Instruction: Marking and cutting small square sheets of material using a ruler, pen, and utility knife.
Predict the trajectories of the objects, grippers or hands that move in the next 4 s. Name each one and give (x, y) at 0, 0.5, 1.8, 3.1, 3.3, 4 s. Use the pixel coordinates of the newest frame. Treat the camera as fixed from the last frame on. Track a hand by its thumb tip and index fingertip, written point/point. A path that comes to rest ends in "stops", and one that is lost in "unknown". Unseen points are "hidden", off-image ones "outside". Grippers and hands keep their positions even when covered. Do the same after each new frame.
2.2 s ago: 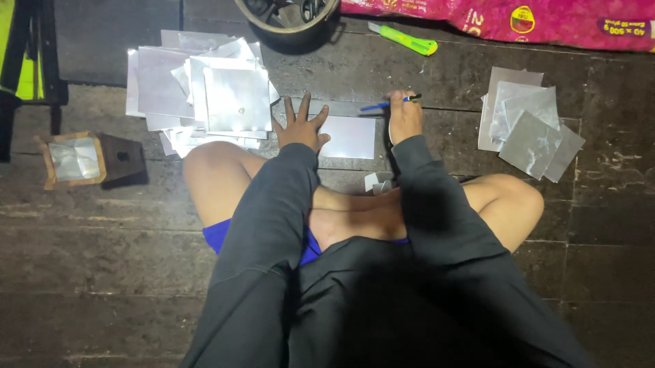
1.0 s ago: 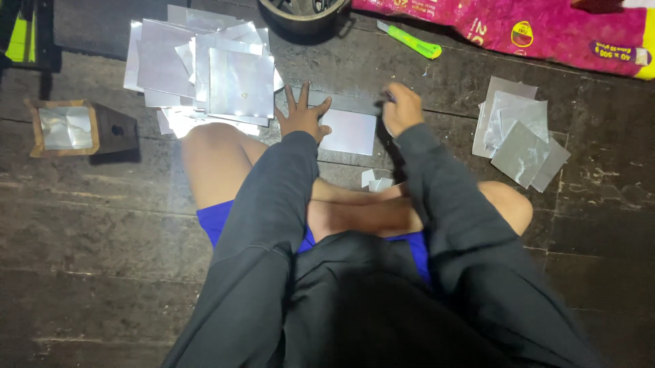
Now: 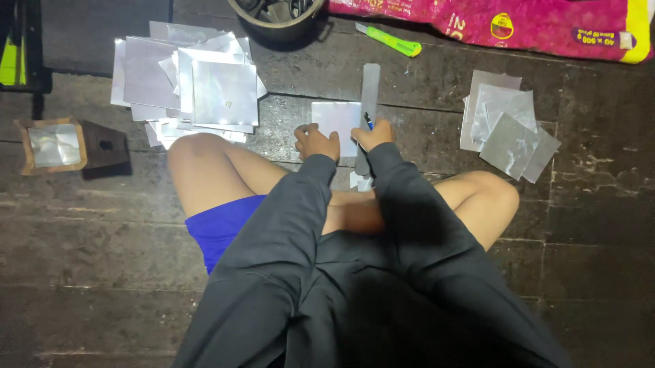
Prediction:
blue pen: (368, 122) (392, 106) (391, 111) (347, 128) (343, 127) (370, 111)
steel ruler: (367, 114) (386, 94) (342, 112) (338, 117) stops
square silver sheet: (336, 128) (342, 135) (348, 136) stops
left hand: (336, 134)/(316, 127) (336, 152)/(336, 157) (331, 142)/(329, 115) (336, 143)/(328, 112) (335, 143)/(329, 111) (340, 141)/(327, 109)
right hand: (349, 133)/(367, 126) (377, 119)/(388, 102) (372, 123)/(388, 104) (340, 131)/(348, 129) (336, 129)/(341, 128) (374, 116)/(367, 100)

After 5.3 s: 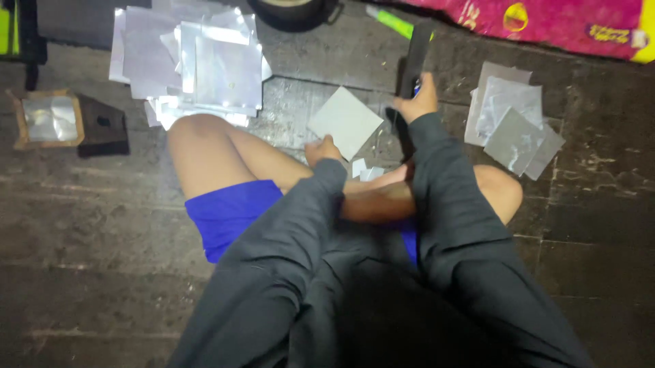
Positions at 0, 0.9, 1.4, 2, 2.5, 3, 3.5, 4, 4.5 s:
blue pen: (417, 87) (345, 101) (390, 97) (384, 102) (365, 107) (345, 107) (401, 99) (367, 99) hidden
steel ruler: (416, 70) (337, 95) (340, 91) (343, 92) (341, 92) (338, 96) (338, 92) (353, 98) (422, 96)
square silver sheet: (345, 123) (345, 120) (352, 116) (355, 116) (351, 119) (346, 121) (350, 117) (354, 121) (340, 107)
left hand: (328, 137)/(319, 142) (345, 137)/(345, 147) (338, 134)/(315, 98) (341, 134)/(330, 91) (340, 131)/(331, 93) (327, 120)/(330, 95) (325, 116)/(324, 89) (364, 144)/(332, 109) (324, 119)/(305, 107)
right hand: (395, 97)/(412, 77) (340, 109)/(338, 95) (376, 111)/(385, 87) (376, 109)/(382, 92) (358, 103)/(360, 105) (340, 108)/(344, 104) (394, 102)/(398, 99) (367, 116)/(370, 90) (429, 114)/(450, 92)

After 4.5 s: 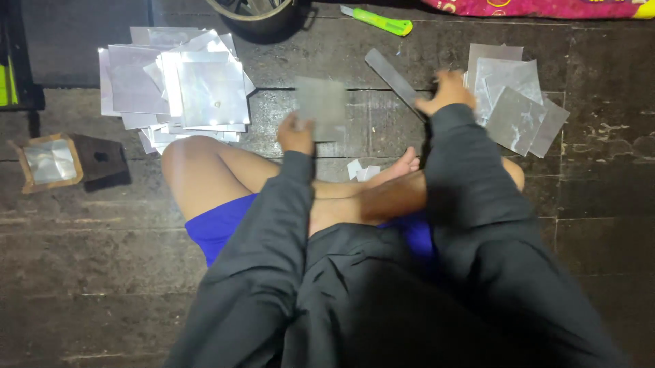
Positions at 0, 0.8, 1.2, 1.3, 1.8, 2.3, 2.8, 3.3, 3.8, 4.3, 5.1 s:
blue pen: hidden hidden (617, 99) (565, 98) (403, 93) (358, 98) (375, 98) (379, 99) (332, 109) (383, 102) (396, 91)
steel ruler: (401, 87) (393, 91) (393, 91) (393, 91) (393, 90) (342, 98) (324, 101) (322, 100) (315, 101) (320, 98) (381, 101)
square silver sheet: (321, 107) (226, 96) stops
square silver sheet: (515, 121) (527, 125) (571, 68) (455, 56) (337, 122) (336, 121) (336, 119) (337, 123) (330, 123) (333, 121) (334, 118)
left hand: (312, 120)/(293, 110) (244, 105)/(235, 91) (276, 115)/(273, 101) (303, 121)/(299, 111) (320, 139)/(314, 137) (318, 140)/(312, 135) (319, 136)/(302, 98) (321, 137)/(303, 95) (318, 139)/(302, 96) (319, 135)/(300, 93) (323, 138)/(311, 120)
right hand: (418, 103)/(438, 77) (546, 142)/(587, 143) (586, 95)/(607, 87) (488, 79)/(504, 68) (386, 110)/(405, 93) (360, 110)/(360, 90) (368, 113)/(377, 97) (380, 80)/(377, 92) (326, 113)/(325, 106) (378, 108)/(380, 96) (382, 106)/(393, 95)

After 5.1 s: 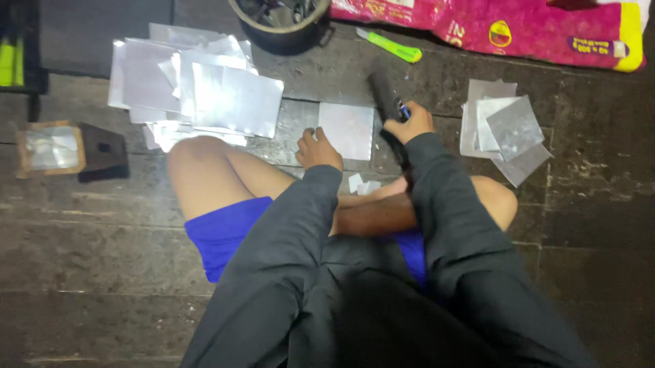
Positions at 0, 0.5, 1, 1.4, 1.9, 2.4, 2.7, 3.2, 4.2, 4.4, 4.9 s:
blue pen: (403, 110) (384, 116) (401, 105) (421, 102) (344, 117) (384, 111) (399, 100) (353, 122) (354, 112) (353, 110) (436, 117)
steel ruler: (393, 119) (375, 114) (395, 106) (411, 89) (340, 119) (339, 111) (339, 112) (337, 112) (343, 113) (338, 115) (420, 118)
square silver sheet: (345, 131) (341, 135) (356, 139) (353, 133) stops
left hand: (330, 150)/(319, 131) (328, 128)/(304, 121) (330, 143)/(319, 146) (331, 155)/(325, 155) (327, 152)/(319, 148) (330, 148)/(324, 110) (333, 148)/(327, 109) (331, 149)/(328, 110) (335, 150)/(319, 108) (333, 152)/(312, 114) (354, 145)/(325, 134)
right hand: (388, 123)/(400, 113) (371, 121)/(375, 125) (386, 116)/(384, 118) (402, 107)/(412, 101) (346, 132)/(346, 115) (374, 127)/(382, 112) (391, 92)/(393, 107) (343, 123)/(346, 121) (348, 122)/(354, 109) (357, 120)/(363, 111) (422, 132)/(433, 123)

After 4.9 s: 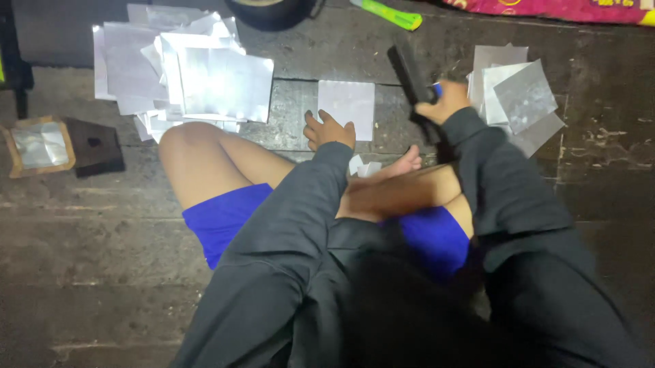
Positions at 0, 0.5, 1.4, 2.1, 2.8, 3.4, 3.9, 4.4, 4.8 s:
blue pen: (436, 91) (418, 76) (416, 78) (364, 95) (449, 82) (352, 105) (369, 102) (357, 93) (391, 103)
steel ruler: (416, 92) (396, 69) (392, 64) (343, 96) (345, 94) (348, 95) (347, 91) (348, 93) (394, 108)
left hand: (350, 124)/(320, 114) (318, 133)/(315, 132) (353, 134)/(352, 139) (360, 156)/(363, 154) (338, 122)/(334, 90) (337, 124)/(330, 88) (337, 124)/(329, 87) (342, 123)/(321, 93) (340, 123)/(322, 101)
right hand: (420, 108)/(433, 98) (397, 85)/(402, 86) (390, 92)/(402, 85) (361, 106)/(367, 97) (446, 62)/(444, 75) (343, 106)/(346, 102) (361, 105)/(362, 102) (357, 98)/(354, 74) (387, 119)/(398, 93)

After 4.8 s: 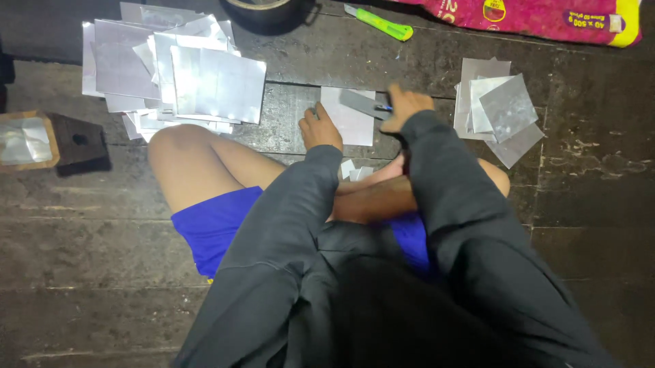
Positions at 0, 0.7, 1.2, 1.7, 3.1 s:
blue pen: (384, 107) (384, 99) (392, 89) (340, 110) (363, 98)
steel ruler: (387, 112) (373, 101) (378, 90) (335, 109) (325, 92)
square silver sheet: (347, 117) (356, 133) (339, 118) (344, 123) (343, 117)
left hand: (334, 126)/(316, 104) (343, 132)/(339, 130) (332, 141)/(325, 143) (339, 145)/(332, 147) (333, 126)/(326, 96)
right hand: (380, 123)/(391, 98) (371, 110)/(374, 109) (374, 100)/(385, 80) (340, 122)/(341, 102) (363, 105)/(366, 93)

